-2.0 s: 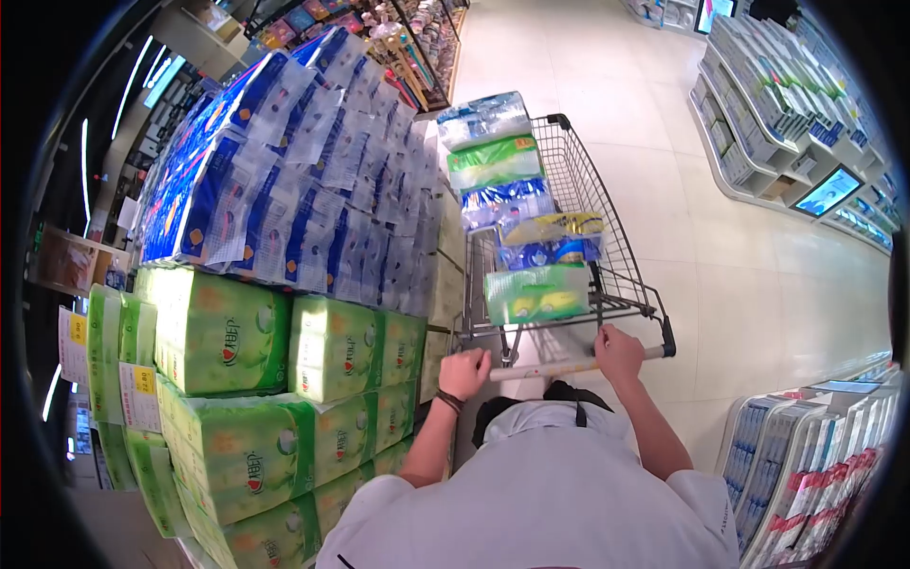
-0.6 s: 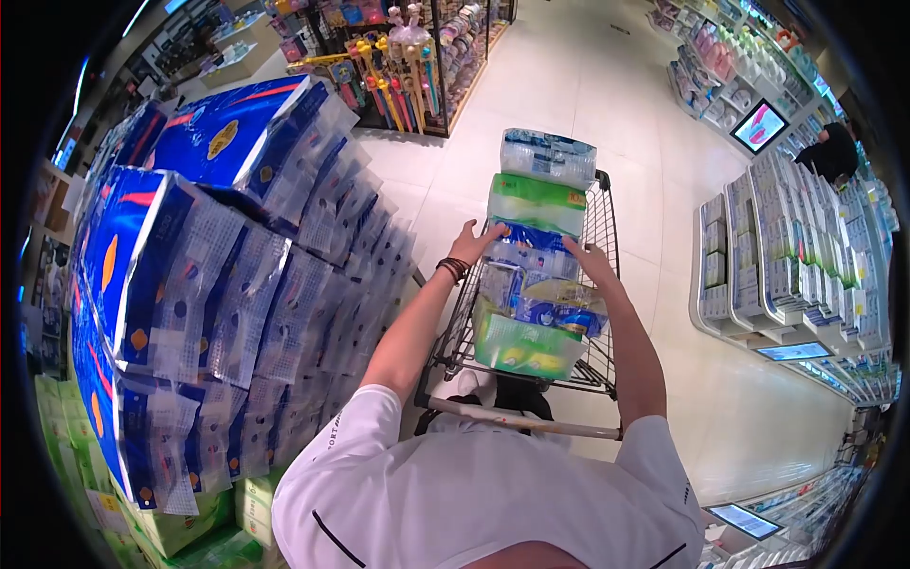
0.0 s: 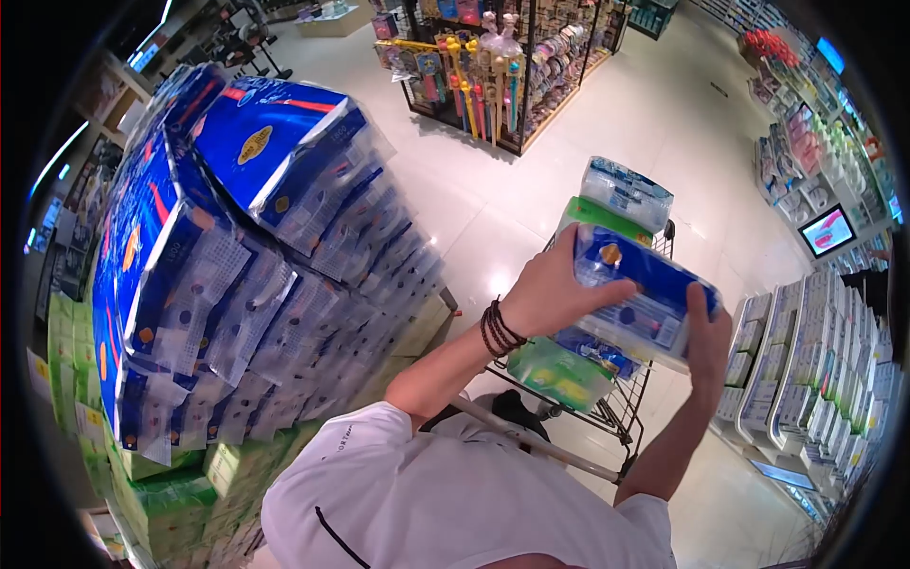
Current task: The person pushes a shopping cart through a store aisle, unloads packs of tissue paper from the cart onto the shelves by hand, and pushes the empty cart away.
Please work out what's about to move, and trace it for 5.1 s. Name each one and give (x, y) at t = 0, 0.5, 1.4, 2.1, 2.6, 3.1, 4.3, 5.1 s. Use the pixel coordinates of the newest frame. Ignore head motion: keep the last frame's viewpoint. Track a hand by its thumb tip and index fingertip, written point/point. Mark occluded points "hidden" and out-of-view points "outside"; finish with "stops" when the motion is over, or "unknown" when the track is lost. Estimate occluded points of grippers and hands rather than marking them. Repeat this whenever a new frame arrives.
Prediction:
metal shopping cart: (586, 349) (586, 349) (586, 349) (586, 349) (670, 262) (662, 232) (519, 136) (439, 99)
blue tissue pack with orange emblem: (640, 294) hidden (234, 71) (207, 160) stops
white and blue C&S tissue pack: (626, 193) (626, 193) (626, 193) (626, 193) (668, 176) (664, 150) (464, 74) (379, 53)
blue and gold Vinda tissue pack: (597, 351) (597, 351) (597, 351) (597, 351) (679, 266) (673, 236) (524, 121) (435, 73)
green tissue pack: (597, 220) (597, 220) (597, 220) (597, 220) (654, 216) (648, 188) (478, 110) (391, 85)
green tissue pack with clear handle flap: (559, 373) (559, 373) (559, 373) (559, 373) (646, 302) (637, 270) (524, 168) (445, 113)

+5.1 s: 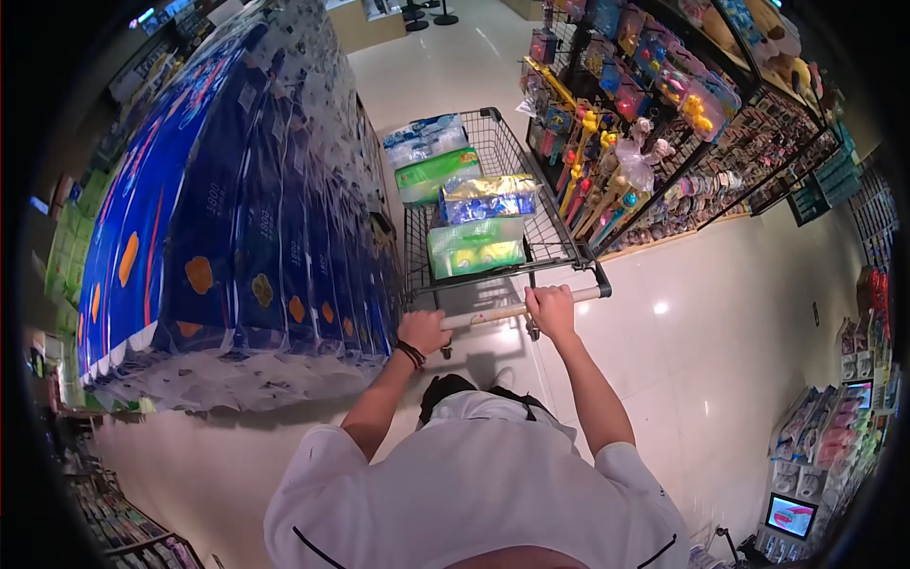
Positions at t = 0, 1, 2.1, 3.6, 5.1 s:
metal shopping cart: (486, 220) (443, 145) (423, 96) (399, 29) (351, 27)
white and blue C&S tissue pack: (425, 139) (397, 87) (393, 54) (370, 18) (320, 30)
blue and gold Vinda tissue pack: (488, 199) (443, 112) (422, 64) (397, 15) (358, 13)
green tissue pack: (437, 175) (407, 112) (398, 69) (378, 24) (335, 28)
green tissue pack with clear handle flap: (476, 248) (436, 153) (422, 96) (398, 35) (361, 32)
left hand: (450, 330)/(439, 325) (416, 232)/(410, 228) (402, 150)/(397, 151) (387, 53)/(382, 57) (374, 29)/(372, 32)
right hand: (529, 290)/(537, 303) (488, 198)/(491, 197) (490, 127)/(497, 125) (442, 32)/(445, 34) (402, 13)/(401, 12)

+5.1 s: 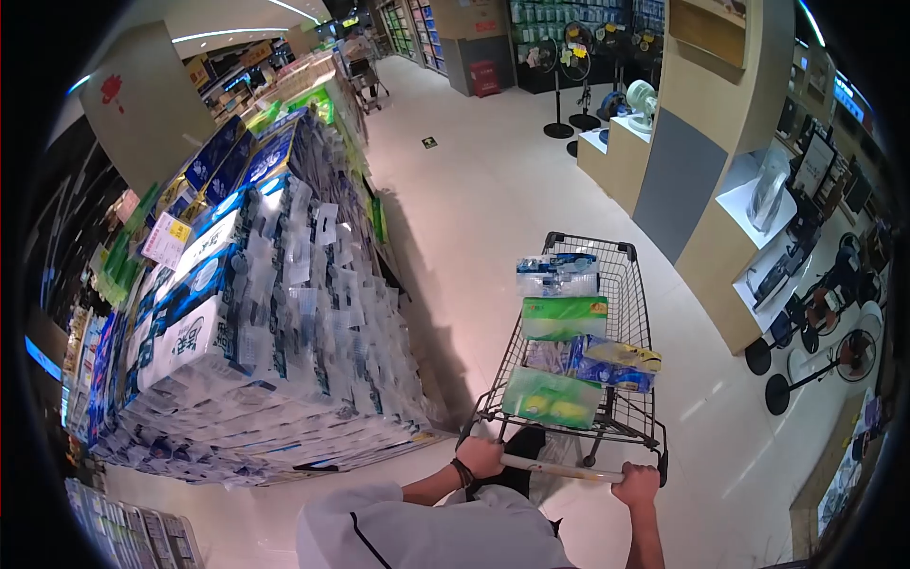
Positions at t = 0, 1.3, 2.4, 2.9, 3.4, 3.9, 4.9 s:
metal shopping cart: (580, 356) (459, 196) (417, 170) (415, 193) (414, 213) (405, 212) (401, 193)
white and blue C&S tissue pack: (557, 275) (431, 155) (379, 127) (377, 166) (365, 186) (356, 195) (352, 118)
blue and gold Vinda tissue pack: (613, 364) (474, 171) (412, 135) (413, 169) (396, 186) stops
green tissue pack: (564, 317) (435, 162) (382, 131) (380, 164) (365, 186) stops
green tissue pack with clear handle flap: (550, 398) (458, 211) (399, 168) (406, 210) (387, 226) stops
left hand: (498, 462)/(492, 458) (440, 249)/(435, 251) (402, 215)/(400, 217) (402, 241)/(400, 240) (400, 269)/(396, 268) (397, 273)/(395, 271) (388, 166)/(384, 180)
right hand: (623, 481)/(627, 477) (530, 223)/(530, 220) (472, 181)/(474, 179) (465, 198)/(470, 197) (371, 163)/(368, 150) (369, 182)/(344, 176) (370, 99)/(339, 90)

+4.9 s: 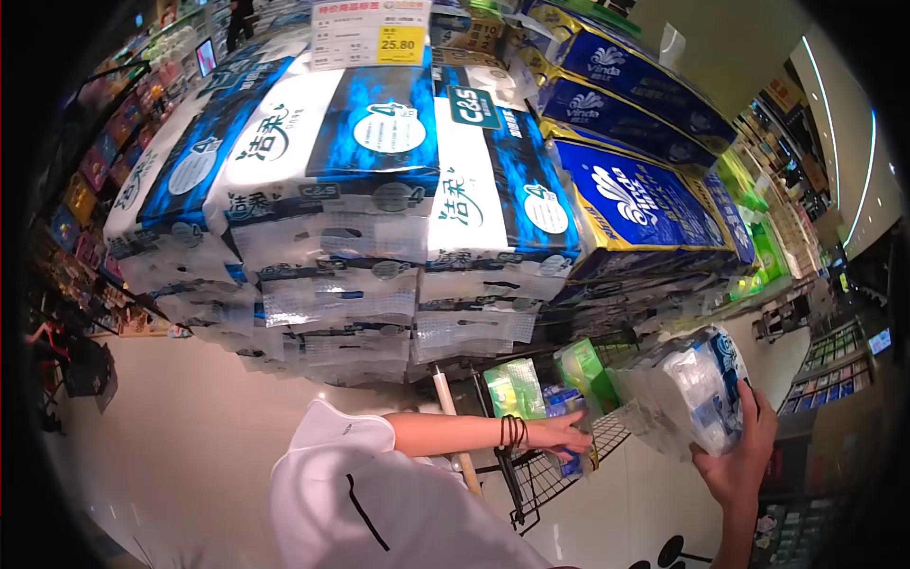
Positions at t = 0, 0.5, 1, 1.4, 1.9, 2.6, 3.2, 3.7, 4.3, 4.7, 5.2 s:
metal shopping cart: (547, 434) (547, 434) (547, 434) (547, 434) (547, 434) (547, 434) (584, 417) (587, 413) (607, 419) (631, 417) (666, 400)
white and blue C&S tissue pack: (690, 391) (717, 485) (762, 368) (615, 292) (527, 131) (500, 141) (498, 126) stops
blue and gold Vinda tissue pack: (569, 424) (569, 424) (569, 424) (569, 424) (569, 424) (569, 424) (581, 420) (587, 419) (597, 413) (617, 419) (645, 423)
green tissue pack: (584, 373) (584, 373) (584, 373) (584, 373) (584, 373) (596, 372) (605, 371) (608, 365) (639, 378) (666, 388) (700, 379)
green tissue pack with clear handle flap: (515, 390) (515, 390) (515, 390) (515, 390) (515, 390) (515, 390) (534, 395) (543, 394) (567, 396) (593, 401) (636, 397)
left hand: (587, 437)/(584, 412) (695, 413)/(720, 426) (703, 188)/(815, 240) (501, 194)/(579, 167) (483, 334)/(542, 337) (531, 426)/(535, 410) (509, 424)/(516, 411) (517, 422)/(530, 405) (540, 424)/(555, 403) (563, 430)/(576, 415) (599, 448)/(608, 441)
right hand: (707, 448)/(749, 381) outside (674, 562)/(730, 560) (610, 524)/(661, 498) (600, 242)/(570, 219) (559, 263)/(604, 188) (605, 409)/(629, 396) (600, 390)/(624, 378) (583, 450)/(627, 421) (598, 457)/(641, 433) (622, 460)/(660, 447)

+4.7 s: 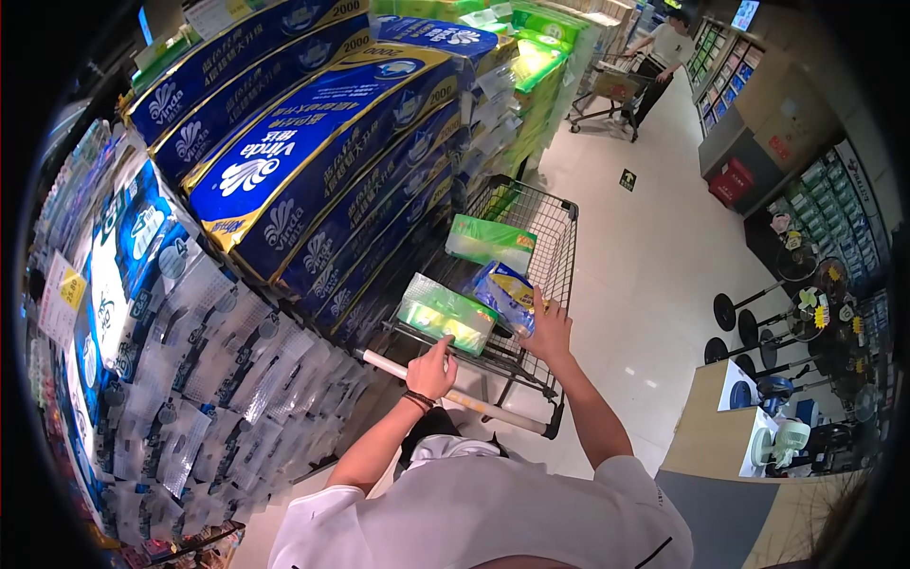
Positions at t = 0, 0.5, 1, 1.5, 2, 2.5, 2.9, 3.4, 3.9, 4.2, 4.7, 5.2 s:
metal shopping cart: (493, 294) (526, 242) (546, 199) (575, 165) (581, 152) (581, 152) (581, 152) (581, 152) (581, 152) (581, 152) (569, 177) (564, 170)
blue and gold Vinda tissue pack: (506, 296) (547, 268) (570, 234) (586, 201) (616, 133) (685, 102) (655, 87) (588, 7) (438, 13) (447, 26) stops
green tissue pack: (491, 242) (529, 190) (548, 145) (577, 114) (582, 99) (582, 99) (582, 99) (582, 99) (582, 99) (582, 99) (553, 160) (553, 157)
green tissue pack with clear handle flap: (446, 314) (492, 267) (526, 219) (550, 186) (557, 158) (557, 158) (557, 158) (557, 158) (557, 158) (557, 158) (549, 179) (549, 175)
left hand: (451, 360)/(449, 336) (511, 338)/(515, 322) (550, 296)/(551, 291) (564, 257)/(561, 250) (596, 207)/(592, 214) (609, 103)/(648, 98) (607, 67)/(625, 63) outside (532, 163)/(530, 160) (531, 180)/(529, 177) (537, 198)/(522, 171) (541, 199)/(523, 168)
right hand: (523, 343)/(539, 288) (558, 320)/(583, 275) (583, 280)/(608, 243) (606, 230)/(618, 195) (640, 147)/(637, 109) (725, 125)/(743, 92) (701, 175)/(711, 158) (639, 58)/(662, 50) (508, 35)/(497, 8) (532, 38)/(523, 23) (571, 194)/(557, 171) (559, 187)/(561, 151)

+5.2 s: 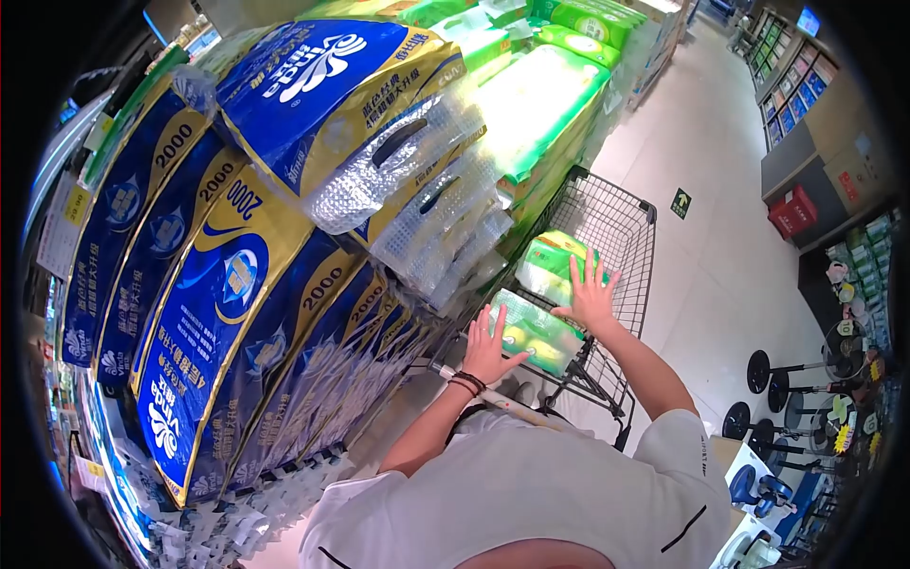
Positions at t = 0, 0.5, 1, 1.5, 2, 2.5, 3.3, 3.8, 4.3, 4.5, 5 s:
metal shopping cart: (569, 299) (575, 286) (624, 246) (653, 221) (629, 226) (629, 226) (629, 226) (629, 215) (634, 216) stops
green tissue pack: (560, 267) (582, 252) (624, 222) (642, 200) (701, 132) (681, 141) (541, 86) (538, 97) stops
green tissue pack with clear handle flap: (533, 333) (555, 322) (607, 277) (639, 240) (621, 207) (621, 207) (621, 207) (610, 231) (611, 234) (616, 225) (621, 203)
left hand: (521, 351)/(502, 306) (530, 347)/(525, 297) (574, 304)/(575, 255) (620, 266)/(607, 220) (653, 225)/(648, 226) (635, 186)/(644, 178) (585, 266)/(584, 259) (592, 263)/(589, 258) (577, 272)/(579, 268) (574, 273)/(575, 269) (583, 269)/(580, 263)
right hand: (562, 310)/(573, 258) (600, 288)/(607, 238) (631, 259)/(642, 211) (657, 234)/(659, 187) (731, 161)/(740, 113) (737, 162)/(768, 121) (541, 170)/(534, 135) (626, 264)/(628, 224) (640, 273)/(625, 232) (635, 272)/(629, 221) (638, 236)/(637, 196)

